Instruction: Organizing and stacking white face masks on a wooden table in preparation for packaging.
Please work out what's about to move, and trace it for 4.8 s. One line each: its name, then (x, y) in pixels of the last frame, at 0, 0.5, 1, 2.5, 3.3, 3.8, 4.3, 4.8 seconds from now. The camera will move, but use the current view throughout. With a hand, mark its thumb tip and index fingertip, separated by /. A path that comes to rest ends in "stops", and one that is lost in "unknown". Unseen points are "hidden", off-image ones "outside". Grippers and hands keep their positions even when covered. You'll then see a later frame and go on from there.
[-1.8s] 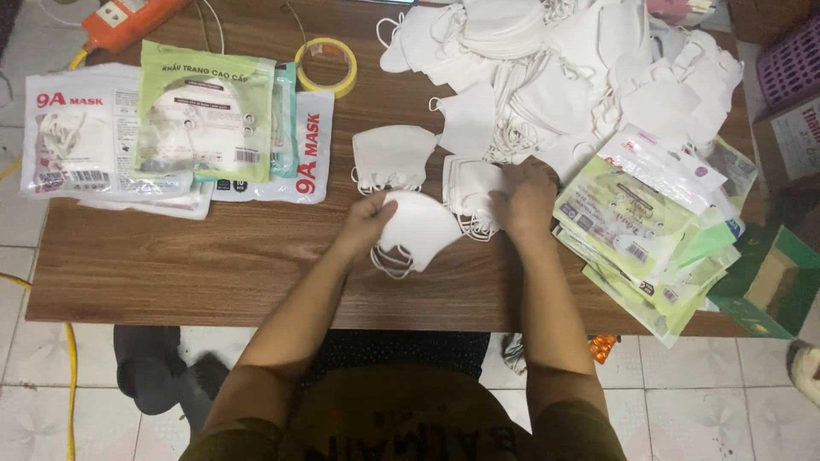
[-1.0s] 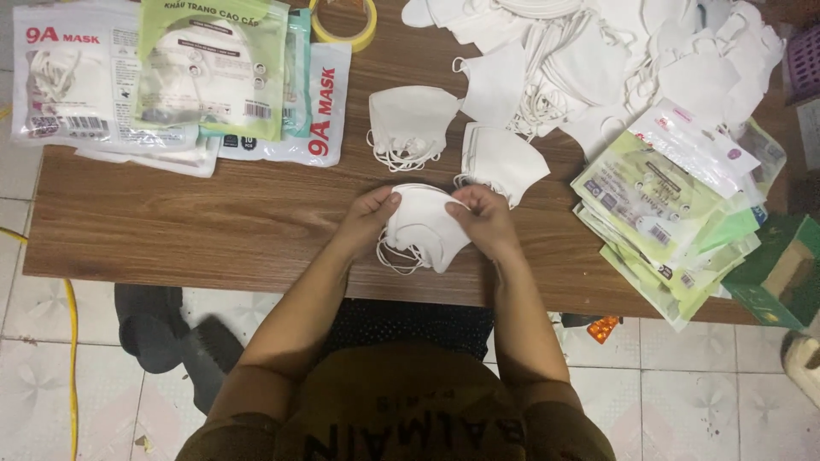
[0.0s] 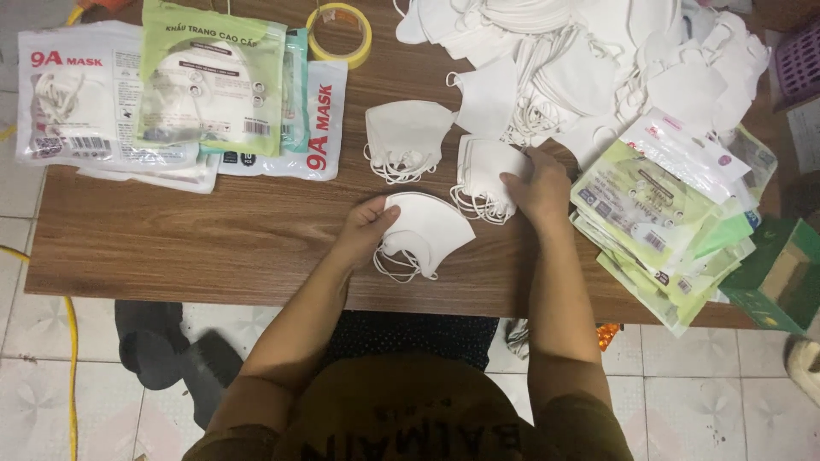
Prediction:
stack of white face masks: (424, 232) (422, 227) (401, 228) (405, 234) (426, 230) stops
white face mask: (495, 172) (497, 175) (445, 230) (433, 233) hidden hidden hidden hidden
white face mask: hidden hidden (492, 168) (492, 168) (492, 168) (487, 170) (518, 163) (430, 225)
right hand: (506, 174)/(530, 153) (520, 172)/(527, 163) (469, 210)/(479, 196) (460, 207)/(465, 201) (503, 167)/(518, 152) (498, 177)/(520, 155) (551, 162)/(559, 161) (453, 210)/(460, 206)

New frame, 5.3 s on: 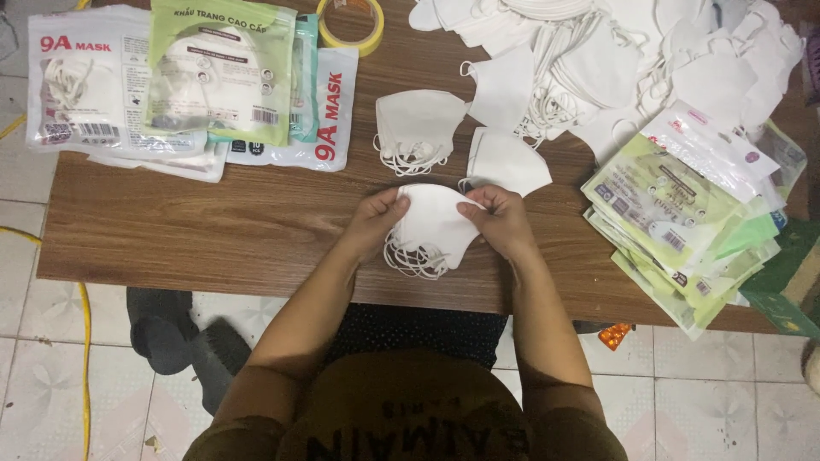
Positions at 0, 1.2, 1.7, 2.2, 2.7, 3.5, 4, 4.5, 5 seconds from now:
white face mask: (510, 161) (498, 165) (501, 166) (489, 204) (434, 220) hidden hidden hidden hidden
right hand: (461, 207)/(466, 203) (510, 174)/(532, 157) (515, 167)/(525, 160) (496, 200)/(512, 176) (441, 219)/(455, 200) (513, 174)/(537, 153) (513, 176)/(533, 158) (543, 156)/(551, 155) (518, 183)/(528, 168)

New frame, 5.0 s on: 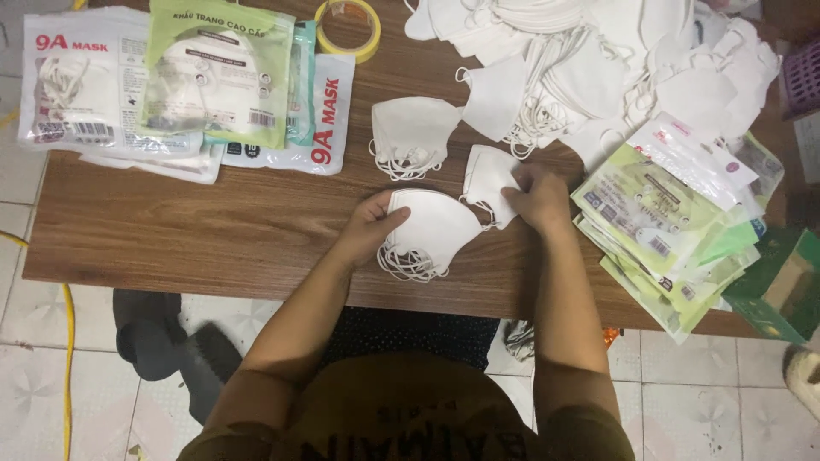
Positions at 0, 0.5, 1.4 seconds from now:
stack of white face masks: (429, 230) (411, 226) (427, 228)
white face mask: (493, 182) (449, 223) (425, 222)
right hand: (507, 192)/(517, 178) (466, 225)/(479, 199) (449, 220)/(456, 188)

